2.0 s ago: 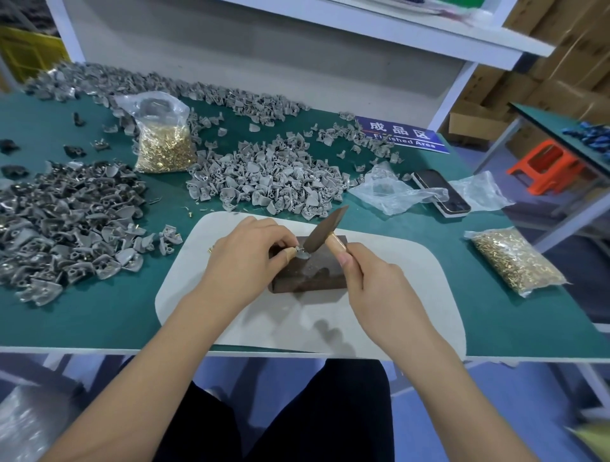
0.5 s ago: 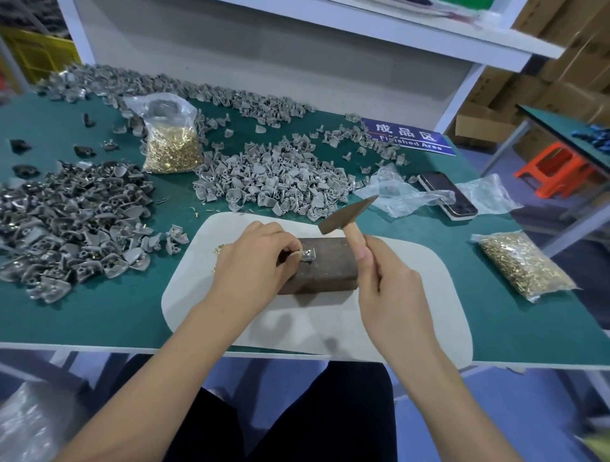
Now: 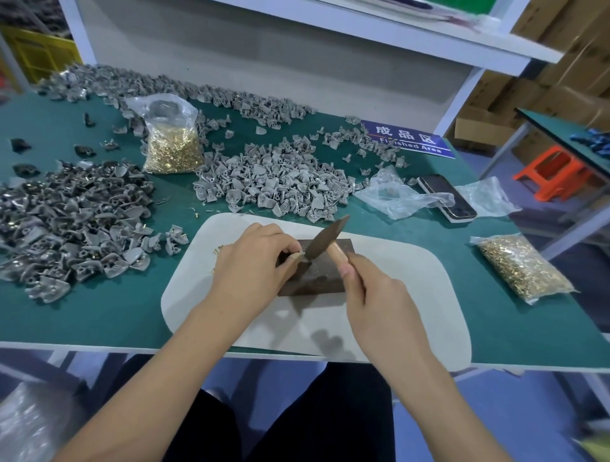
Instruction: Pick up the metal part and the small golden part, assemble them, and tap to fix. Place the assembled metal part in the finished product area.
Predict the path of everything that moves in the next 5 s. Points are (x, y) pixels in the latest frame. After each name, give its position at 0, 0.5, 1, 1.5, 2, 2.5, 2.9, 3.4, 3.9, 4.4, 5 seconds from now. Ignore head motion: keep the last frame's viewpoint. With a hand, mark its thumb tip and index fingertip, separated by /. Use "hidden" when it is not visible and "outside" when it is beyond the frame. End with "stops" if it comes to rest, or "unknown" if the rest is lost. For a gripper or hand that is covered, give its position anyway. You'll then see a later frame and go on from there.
wooden-handled hammer: (337, 254) (369, 247) (383, 270) stops
small gray metal part: (303, 258) (307, 257) (293, 244) (180, 251) hidden hidden hidden hidden hidden hidden hidden
left hand: (298, 251)/(297, 251) (298, 250)/(298, 253) (280, 247)/(285, 252) (171, 256)/(170, 262) (152, 235)/(143, 228) (214, 270)/(215, 262) (220, 263)/(217, 262) (267, 230)/(263, 237) (263, 222)/(259, 233) (243, 209)/(240, 196) (246, 206)/(250, 203)
right hand: (346, 263)/(335, 261) (383, 269)/(374, 249) (303, 252)/(296, 235) (193, 258)/(182, 242) (244, 212)/(238, 211) (275, 227)/(273, 239) (275, 225)/(273, 239) (275, 227)/(269, 222) (271, 229)/(266, 226) (295, 215)/(294, 218) (300, 213)/(298, 215)

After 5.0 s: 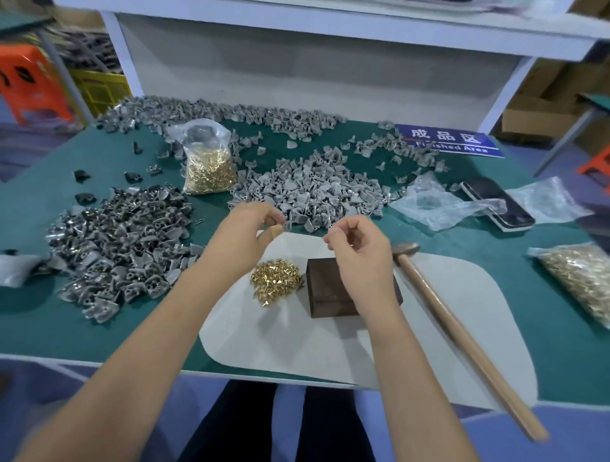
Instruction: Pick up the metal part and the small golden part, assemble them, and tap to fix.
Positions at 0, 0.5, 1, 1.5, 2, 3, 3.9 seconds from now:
wooden-handled hammer: (425, 288) (425, 288) (425, 288) (425, 288) (425, 288) (431, 250) (377, 281)
left hand: (278, 225)/(282, 221) (334, 279)/(335, 275) (332, 276)/(334, 272) (329, 276)/(332, 271) (333, 277)/(336, 273) (334, 274)/(332, 275) (332, 273)/(330, 272)
right hand: (332, 231)/(330, 234) (356, 275)/(356, 279) (341, 281)/(341, 280) (343, 277)/(343, 285) (345, 280)/(345, 291) (445, 272)/(429, 280) (392, 299)/(374, 301)

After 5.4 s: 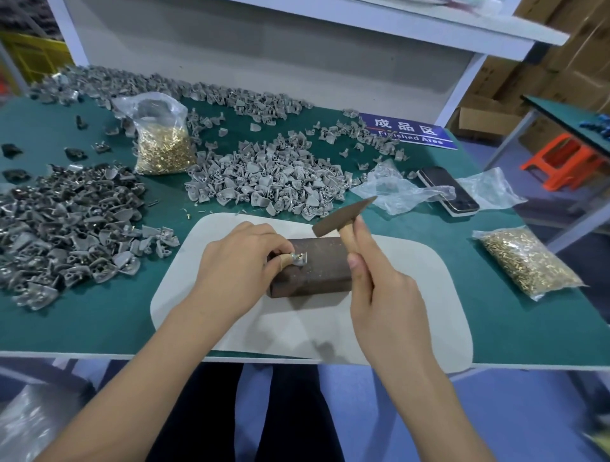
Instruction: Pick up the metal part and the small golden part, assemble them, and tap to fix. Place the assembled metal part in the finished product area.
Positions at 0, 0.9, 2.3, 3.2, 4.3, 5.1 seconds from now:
wooden-handled hammer: (349, 240) (343, 242) (346, 239) (376, 254) (371, 246) (371, 246)
small gray metal part: (299, 258) (298, 261) (298, 261) (299, 264) (185, 234) (184, 231)
left hand: (293, 252)/(290, 253) (292, 254)/(291, 253) (290, 256)/(291, 254) (290, 257)/(289, 257) (176, 246)/(170, 246) (184, 245)/(185, 243)
right hand: (353, 260)/(351, 219) (346, 264)/(340, 227) (346, 261)/(345, 221) (348, 267)/(343, 271) (210, 252)/(219, 250) (204, 235)/(213, 244)

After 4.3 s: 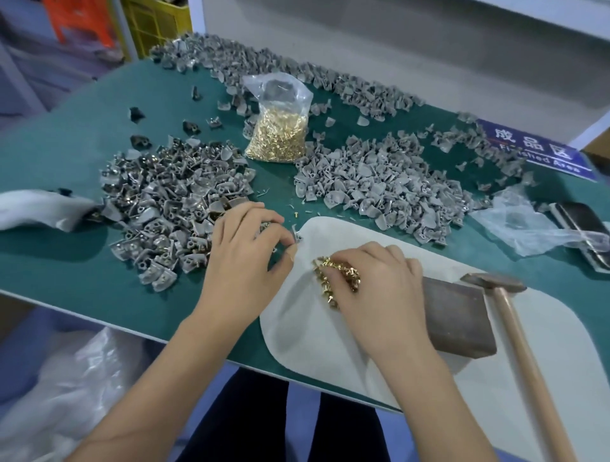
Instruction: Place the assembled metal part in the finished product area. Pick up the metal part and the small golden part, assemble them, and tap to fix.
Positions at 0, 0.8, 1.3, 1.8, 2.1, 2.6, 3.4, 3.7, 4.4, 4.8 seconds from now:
small gray metal part: hidden hidden hidden hidden (432, 245) (430, 313) (421, 304) (419, 303) (422, 306) (423, 307)
left hand: (287, 249)/(282, 248) (296, 250)/(295, 246) (391, 229)/(391, 214) (396, 229)/(385, 219) (435, 251)/(432, 246) (422, 311)/(436, 300) (412, 305)/(417, 297) stops
right hand: (325, 266)/(332, 264) (321, 245)/(323, 253) (438, 244)/(443, 243) (470, 265)/(476, 266) (475, 283)/(484, 284) (473, 313)/(473, 318) (428, 301)/(423, 303) (429, 300)/(422, 303) (433, 304)/(425, 306) (434, 307)/(427, 306)

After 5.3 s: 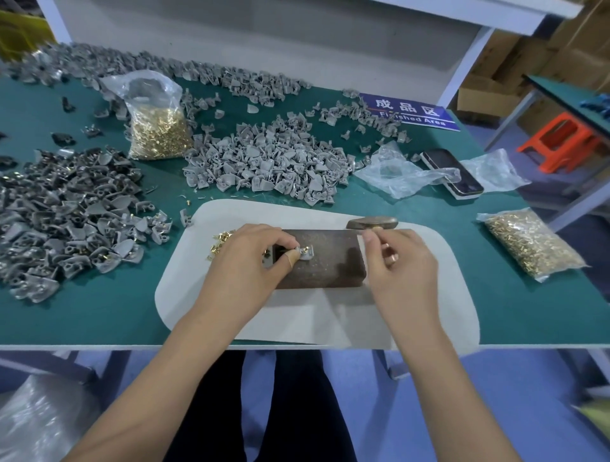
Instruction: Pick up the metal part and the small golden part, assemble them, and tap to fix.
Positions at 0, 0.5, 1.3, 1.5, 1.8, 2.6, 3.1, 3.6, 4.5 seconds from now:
wooden-handled hammer: (384, 246) (377, 234) (348, 255) (349, 255) (361, 242) (371, 239) (373, 238) (379, 262) (379, 262)
small gray metal part: (306, 252) (307, 252) (308, 254) (307, 253) (308, 252) (307, 253) (306, 253) (307, 253) (111, 245)
left hand: (294, 253)/(296, 249) (299, 252)/(298, 250) (299, 250)/(298, 248) (298, 248)/(298, 250) (299, 248)/(297, 249) (298, 249)/(295, 247) (297, 247)/(293, 248) (294, 254)/(296, 254) (122, 237)/(114, 240)
right hand: (368, 236)/(364, 232) (390, 246)/(375, 267) (363, 270)/(351, 279) (366, 270)/(355, 277) (376, 262)/(363, 267) (382, 262)/(363, 270) (388, 271)/(371, 227) (364, 260)/(365, 242) (173, 238)/(173, 240)

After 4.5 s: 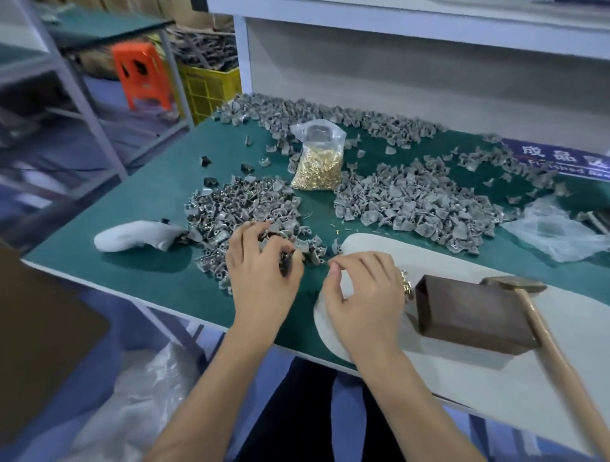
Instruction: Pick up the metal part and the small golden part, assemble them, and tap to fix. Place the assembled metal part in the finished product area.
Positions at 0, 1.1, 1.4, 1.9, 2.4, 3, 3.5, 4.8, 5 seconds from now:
small gray metal part: hidden hidden hidden hidden hidden (440, 229) (435, 252) (446, 258) (443, 259)
left hand: (295, 254)/(288, 255) (361, 290)/(360, 289) (389, 263)/(392, 268) (442, 249)/(434, 268) (412, 226)/(414, 210) (442, 229)/(446, 226) (443, 256)/(451, 244) (433, 260)/(438, 251) (438, 266)/(446, 244)
right hand: (341, 265)/(338, 265) (422, 262)/(417, 277) (425, 270)/(416, 265) (442, 265)/(445, 266) (456, 257)/(460, 262) (489, 250)/(481, 248) (486, 249)/(480, 251) (456, 260)/(455, 261) (455, 259)/(453, 259)

